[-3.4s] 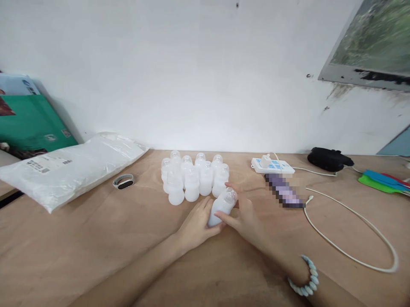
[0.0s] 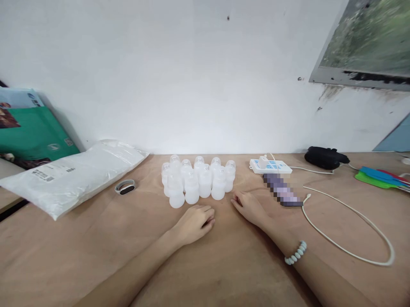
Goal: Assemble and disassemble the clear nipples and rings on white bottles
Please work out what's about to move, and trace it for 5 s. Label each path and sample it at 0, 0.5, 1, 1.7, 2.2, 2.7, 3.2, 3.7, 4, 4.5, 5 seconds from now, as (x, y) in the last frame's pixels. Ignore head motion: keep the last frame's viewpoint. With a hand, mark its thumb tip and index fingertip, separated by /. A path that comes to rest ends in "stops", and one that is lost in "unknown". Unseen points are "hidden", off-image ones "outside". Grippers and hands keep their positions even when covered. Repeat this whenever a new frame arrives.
white baby bottle: (176, 192) (176, 192) (176, 192) (176, 192) (176, 192) (189, 211) (221, 228) (213, 217) (213, 215) (214, 214) (216, 219)
clear bottle cap: (175, 176) (175, 176) (175, 176) (175, 176) (175, 176) (191, 194) (237, 231) (230, 213) (231, 210) (228, 210) (233, 211)
left hand: (211, 220)/(207, 226) (212, 220)/(208, 226) (211, 220)/(207, 226) (211, 217)/(211, 215) (180, 187)/(172, 174) (197, 212)/(191, 191) (218, 236)/(215, 229) (205, 224)/(207, 219) (203, 222)/(208, 215) (205, 223)/(209, 216) (221, 237)/(216, 229)
right hand: (235, 200)/(237, 205) (234, 201)/(236, 206) (232, 203)/(234, 207) (231, 203)/(234, 207) (232, 203)/(234, 207) (229, 204)/(233, 209) (244, 213)/(227, 208) (221, 209)/(228, 212) (221, 205)/(228, 212) (225, 199)/(229, 209) (231, 202)/(236, 213)

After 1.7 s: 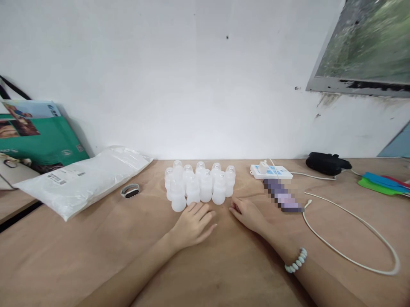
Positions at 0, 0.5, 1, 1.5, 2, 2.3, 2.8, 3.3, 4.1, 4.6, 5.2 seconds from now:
white baby bottle: (178, 196) (178, 196) (191, 214) (221, 232) (213, 221) (214, 219) (215, 218) (216, 223) (209, 218) (215, 224) (209, 231)
clear bottle cap: (177, 180) (177, 180) (192, 198) (237, 234) (230, 217) (231, 214) (228, 214) (232, 214) (248, 202) stops
clear screw ring: hidden hidden hidden hidden hidden hidden hidden hidden (214, 200) (226, 211) (223, 213)
clear silicone nipple: hidden hidden hidden hidden hidden hidden hidden hidden (217, 192) (230, 207) (229, 208)
left hand: (212, 221)/(212, 219) (183, 191)/(175, 178) (198, 215)/(193, 195) (218, 240)/(215, 233) (206, 227)/(208, 223) (204, 226)/(209, 219) (206, 226)/(210, 220) (221, 240)/(216, 232) (216, 220)/(217, 219) (225, 236)/(227, 219) (216, 232)/(219, 235)
right hand: (232, 208)/(234, 211) (233, 208)/(235, 212) (230, 208)/(233, 214) (241, 216)/(227, 212) (221, 212)/(228, 216) (222, 209)/(229, 216) (225, 203)/(230, 213) (231, 205)/(235, 217) (240, 201)/(247, 203) (220, 214)/(223, 209) (222, 218)/(217, 204)

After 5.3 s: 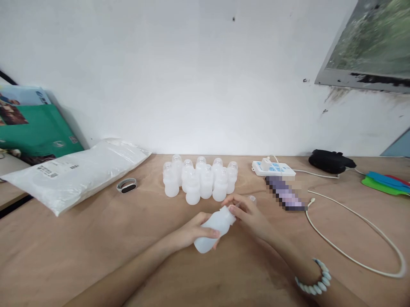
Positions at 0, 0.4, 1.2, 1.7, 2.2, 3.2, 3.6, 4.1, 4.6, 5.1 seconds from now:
white baby bottle: (213, 230) (213, 231) (214, 231) (214, 229) (194, 224) (170, 197) stops
clear screw ring: (228, 215) (229, 214) (228, 212) (227, 210) (234, 200) (210, 226) (205, 234) (203, 247) (207, 245) (219, 221)
clear silicone nipple: (233, 210) (235, 208) (234, 206) (233, 204) (241, 198) (217, 222) (212, 232) (212, 245) (212, 239) (205, 249)
left hand: (221, 237)/(222, 236) (223, 237)/(225, 235) (223, 239)/(226, 236) (222, 236)/(224, 232) (199, 229)/(201, 215) (200, 224)/(199, 232) (210, 233)/(206, 248) (209, 242)/(205, 254) (202, 247)/(201, 254) (203, 243)/(196, 252)
right hand: (224, 210)/(223, 208) (229, 211)/(224, 203) (231, 219)/(226, 207) (228, 214)/(223, 196) (234, 205)/(230, 194) (209, 239)/(213, 226) (207, 245)/(207, 243) (203, 265)/(196, 243) (208, 267)/(202, 237) (220, 228)/(214, 213)

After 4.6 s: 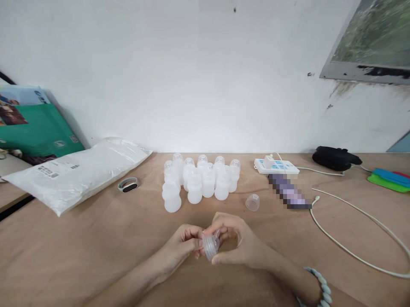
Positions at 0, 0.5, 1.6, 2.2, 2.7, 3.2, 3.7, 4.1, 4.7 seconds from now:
clear screw ring: (210, 246) (221, 221) (241, 222) stops
clear silicone nipple: (215, 240) (208, 250) (201, 241) stops
white baby bottle: (171, 175) (171, 175) (169, 174) (222, 210) (225, 215) (227, 219) (226, 219) (226, 219) (224, 222)
clear bottle cap: (170, 166) (170, 166) (167, 166) (222, 196) (228, 201) (232, 204) (232, 205) (232, 205) (258, 185)
left hand: (205, 248)/(204, 255) (206, 244)/(199, 252) (176, 170)/(165, 169) (228, 207)/(223, 200) (231, 237)/(231, 222) (230, 241)/(229, 229) (230, 243)/(230, 229) (230, 244)/(228, 232) (229, 246)/(231, 228)
right hand: (212, 269)/(205, 238) (223, 228)/(217, 213) (233, 208)/(235, 208) (239, 200)/(235, 198) (220, 212)/(225, 201) (222, 210)/(232, 209) (221, 211)/(233, 210) (223, 211)/(232, 210) (253, 186)/(258, 185)

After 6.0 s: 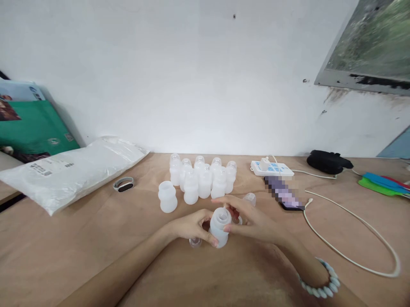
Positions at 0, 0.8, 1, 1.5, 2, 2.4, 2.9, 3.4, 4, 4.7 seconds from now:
white baby bottle: (220, 230) (220, 231) (220, 231) (220, 230) (220, 229) (219, 230) (151, 156) (169, 179) (171, 175) (171, 175)
clear screw ring: (222, 218) (224, 220) (224, 220) (223, 218) (223, 217) (233, 203) (243, 190) (237, 194) (226, 204) (218, 213)
clear silicone nipple: (224, 213) (225, 215) (225, 215) (225, 213) (225, 212) (237, 199) (247, 185) (241, 189) (231, 202) (225, 214)
left hand: (222, 254)/(224, 238) (227, 258)/(228, 238) (227, 256)/(227, 239) (224, 256)/(229, 237) (224, 255)/(227, 235) (224, 255)/(224, 239) (161, 164)/(163, 152) (167, 197)/(169, 180) (198, 182)/(193, 188) (227, 213)/(225, 219)
right hand: (221, 228)/(212, 207) (224, 229)/(214, 208) (219, 233)/(219, 198) (230, 222)/(223, 188) (238, 203)/(232, 185) (226, 213)/(226, 199) (237, 195)/(238, 185) (232, 198)/(232, 190) (224, 212)/(223, 194) (218, 226)/(221, 214)

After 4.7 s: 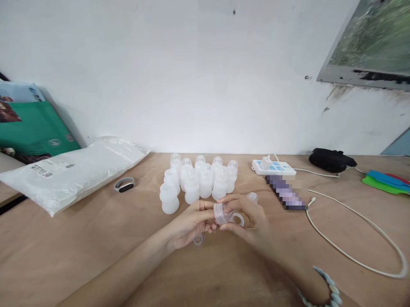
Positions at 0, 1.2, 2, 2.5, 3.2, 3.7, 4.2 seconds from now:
clear screw ring: (220, 213) (243, 214) (235, 220) stops
clear silicone nipple: (227, 214) (205, 223) (201, 226) (201, 226) hidden hidden hidden
white baby bottle with cap: (192, 188) (192, 188) (192, 188) (193, 187) (225, 212) stops
left hand: (229, 214)/(227, 219) (199, 216)/(200, 226) (197, 188)/(201, 187) (195, 190)/(192, 170) (221, 224)/(231, 201) (210, 220)/(215, 212) (211, 219)/(214, 210)
right hand: (220, 226)/(223, 214) (248, 216)/(236, 212) (240, 226)/(230, 221) (235, 229)/(223, 214) (226, 215)/(228, 206) stops

